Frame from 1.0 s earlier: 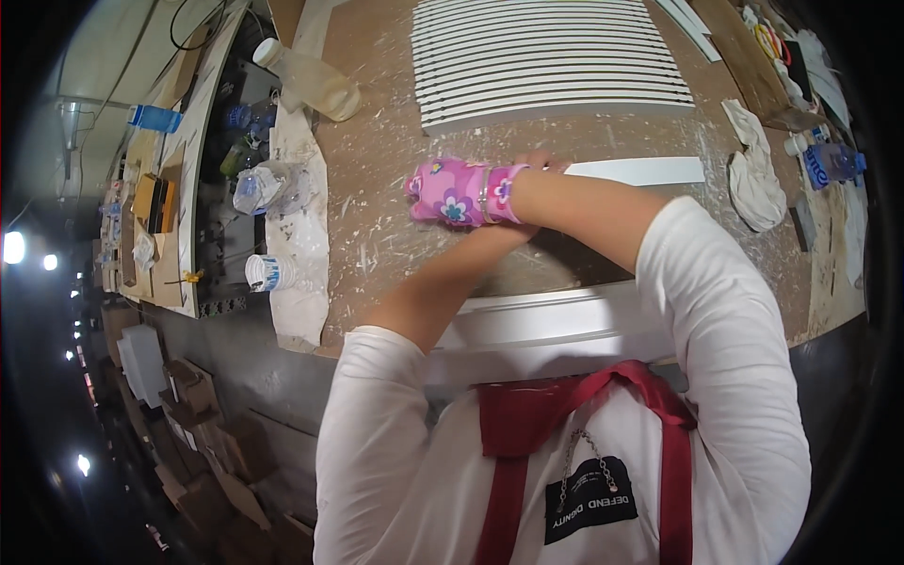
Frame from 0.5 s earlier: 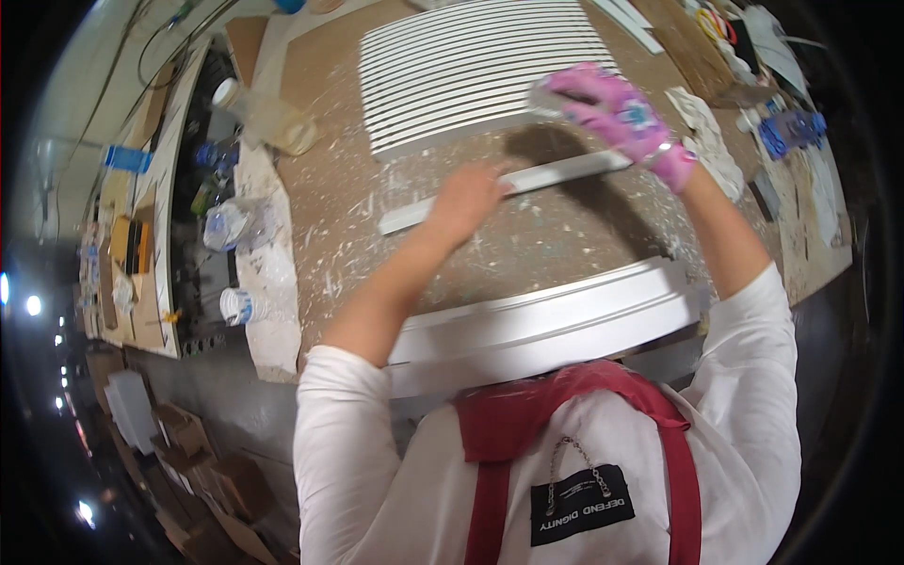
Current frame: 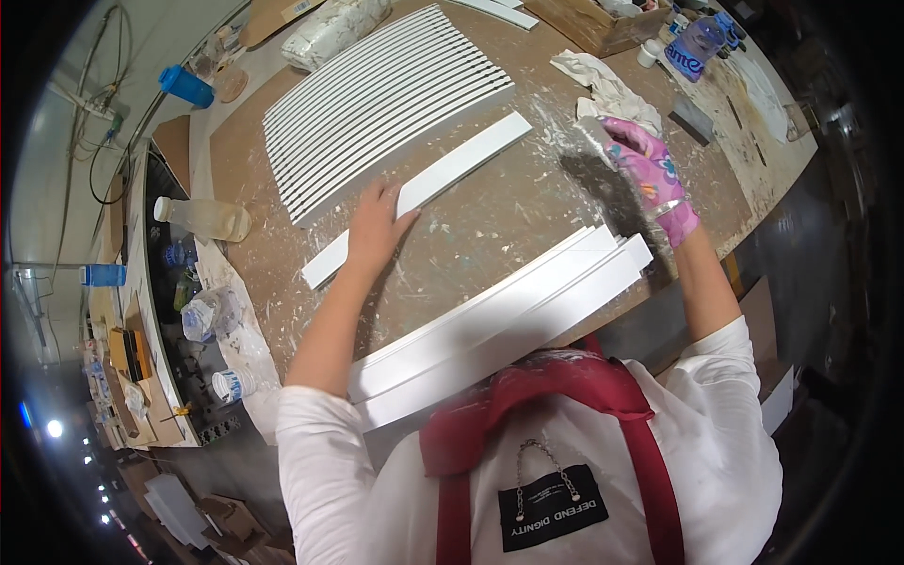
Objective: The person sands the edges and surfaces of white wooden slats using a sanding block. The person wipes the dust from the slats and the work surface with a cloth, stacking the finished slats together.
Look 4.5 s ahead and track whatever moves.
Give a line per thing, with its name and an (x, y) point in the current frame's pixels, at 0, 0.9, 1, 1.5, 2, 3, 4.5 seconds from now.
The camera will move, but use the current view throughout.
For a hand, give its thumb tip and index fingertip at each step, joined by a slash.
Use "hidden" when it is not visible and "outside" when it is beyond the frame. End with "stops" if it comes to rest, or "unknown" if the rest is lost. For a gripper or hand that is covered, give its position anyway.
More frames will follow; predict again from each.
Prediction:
sanding block: (596, 138) (606, 134) (594, 127) (555, 135) (335, 305) (573, 115) (622, 129)
white wooden slat: (403, 147) (411, 156) (414, 165) (420, 169) (463, 208) (444, 179) (492, 251)
left hand: (414, 213)/(399, 187) (410, 211)/(385, 173) (407, 204)/(390, 175) (410, 193)/(399, 169) (444, 248)/(439, 227) (432, 202)/(422, 175) (417, 286)/(421, 270)
right hand: (610, 145)/(602, 123) (621, 130)/(608, 121) (609, 125)/(599, 116) (562, 128)/(554, 118) (338, 305)/(339, 301) (580, 112)/(575, 97) (627, 125)/(618, 108)

